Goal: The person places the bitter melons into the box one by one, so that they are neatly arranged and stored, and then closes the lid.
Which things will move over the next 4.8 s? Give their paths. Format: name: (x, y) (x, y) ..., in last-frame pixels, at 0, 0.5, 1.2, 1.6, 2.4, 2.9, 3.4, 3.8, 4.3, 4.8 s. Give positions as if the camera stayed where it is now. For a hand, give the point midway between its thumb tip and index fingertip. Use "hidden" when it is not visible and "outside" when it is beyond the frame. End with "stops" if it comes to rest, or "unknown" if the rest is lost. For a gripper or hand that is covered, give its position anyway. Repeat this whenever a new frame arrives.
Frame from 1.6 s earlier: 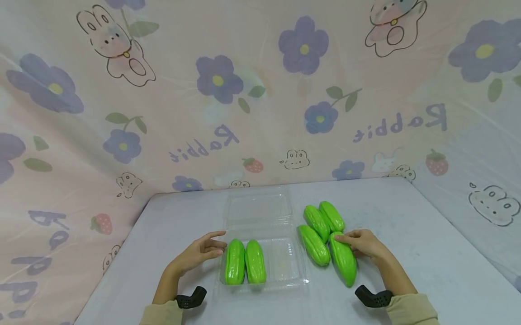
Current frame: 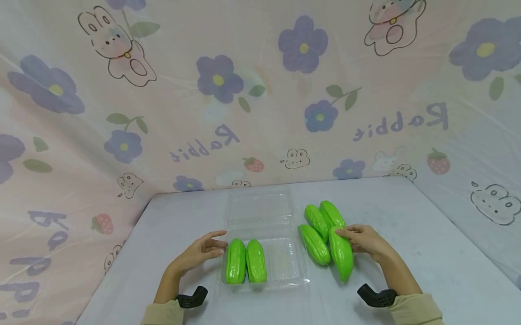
green bitter melon: (341, 253) (340, 251) (330, 252) (325, 252) (314, 252) (305, 253) (298, 253) (291, 253) (286, 253) (282, 250)
right hand: (344, 233) (342, 231) (332, 233) (328, 232) (313, 231) (305, 232) (299, 232) (293, 232) (290, 231) (286, 230)

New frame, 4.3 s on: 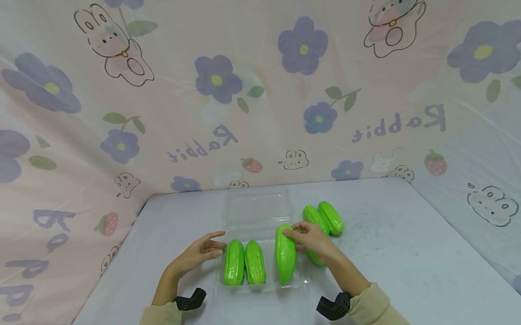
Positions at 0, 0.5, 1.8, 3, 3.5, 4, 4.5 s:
green bitter melon: (285, 255) (281, 252) (268, 256) (272, 257) stops
right hand: (289, 232) (285, 231) (272, 236) (272, 242) (273, 242) (273, 244) (278, 245)

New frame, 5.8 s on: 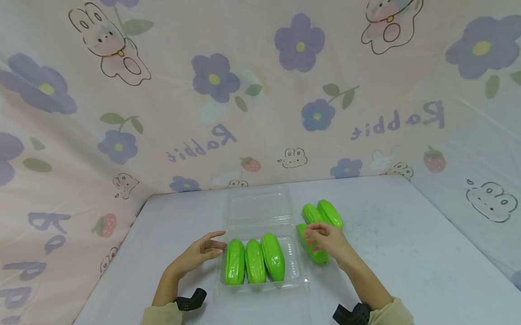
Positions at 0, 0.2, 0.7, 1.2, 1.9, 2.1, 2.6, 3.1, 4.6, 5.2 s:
right hand: (308, 232) (313, 229) (321, 226) (323, 230) (320, 240) (318, 244) (316, 247) (315, 249) (319, 243) (322, 239)

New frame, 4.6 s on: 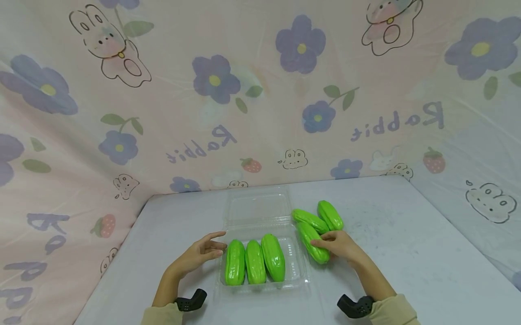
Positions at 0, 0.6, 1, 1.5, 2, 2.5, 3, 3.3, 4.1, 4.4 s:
green bitter melon: (313, 243) (314, 240) (316, 238) (315, 237) (314, 235) (312, 234) (311, 232) (310, 232) (306, 236) (304, 236)
right hand: (319, 244) (322, 240) (323, 238) (323, 237) (322, 236) (320, 236) (319, 234) (318, 234) (313, 236) (311, 236)

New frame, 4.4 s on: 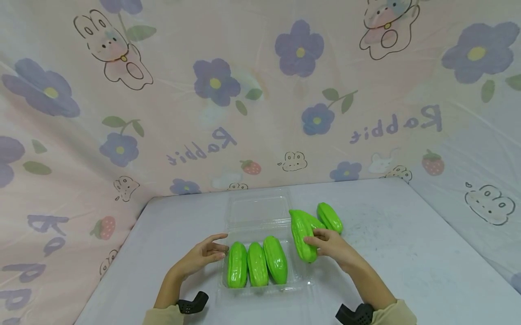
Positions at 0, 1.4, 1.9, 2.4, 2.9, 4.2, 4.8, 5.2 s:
green bitter melon: (304, 237) (293, 244) (295, 249) (295, 251) (294, 253) (286, 253) (287, 254) (291, 255)
right hand: (311, 237) (298, 243) (297, 245) (297, 243) (296, 245) (289, 244) (286, 242) (289, 249)

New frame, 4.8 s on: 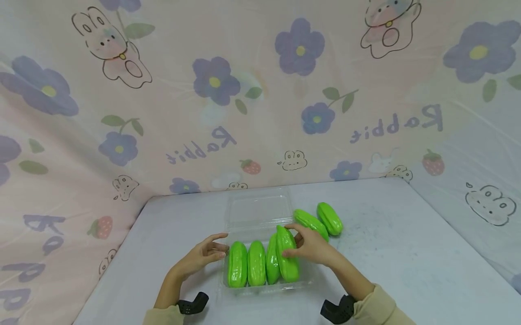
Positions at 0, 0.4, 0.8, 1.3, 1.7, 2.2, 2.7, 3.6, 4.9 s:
right hand: (286, 242) (289, 249) (292, 247) (294, 243) (293, 241) (294, 240) (295, 240) (296, 239) (315, 226)

